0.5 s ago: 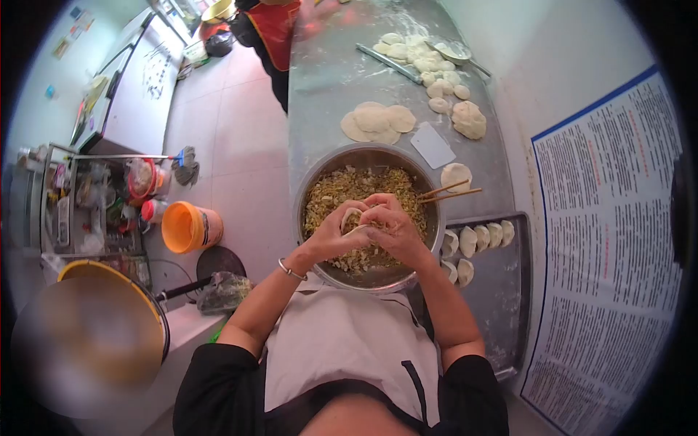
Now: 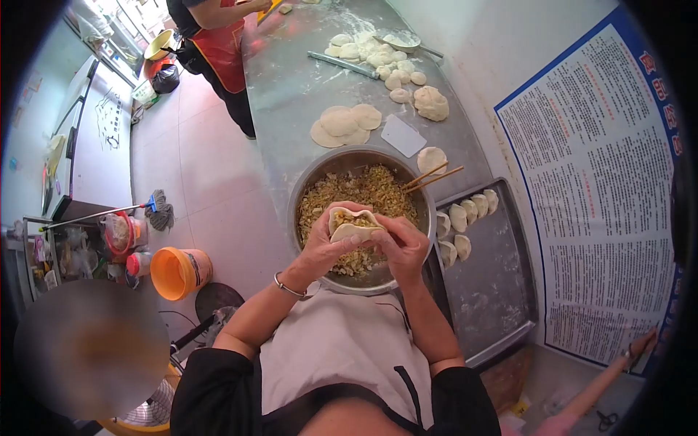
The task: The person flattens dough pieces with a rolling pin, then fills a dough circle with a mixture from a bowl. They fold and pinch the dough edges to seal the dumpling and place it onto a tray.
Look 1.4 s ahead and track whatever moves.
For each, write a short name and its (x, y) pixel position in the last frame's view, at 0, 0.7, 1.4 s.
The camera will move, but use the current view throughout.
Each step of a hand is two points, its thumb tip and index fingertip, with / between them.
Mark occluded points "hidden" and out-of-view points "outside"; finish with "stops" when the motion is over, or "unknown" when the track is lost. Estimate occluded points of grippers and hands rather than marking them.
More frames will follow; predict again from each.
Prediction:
filled dumpling wrapper: (354, 226) (347, 249) (353, 249)
left hand: (359, 236)/(361, 209) (360, 258)/(366, 241) (366, 260)/(375, 226)
right hand: (372, 235)/(378, 215) (364, 252)/(369, 234) (373, 251)/(369, 243)

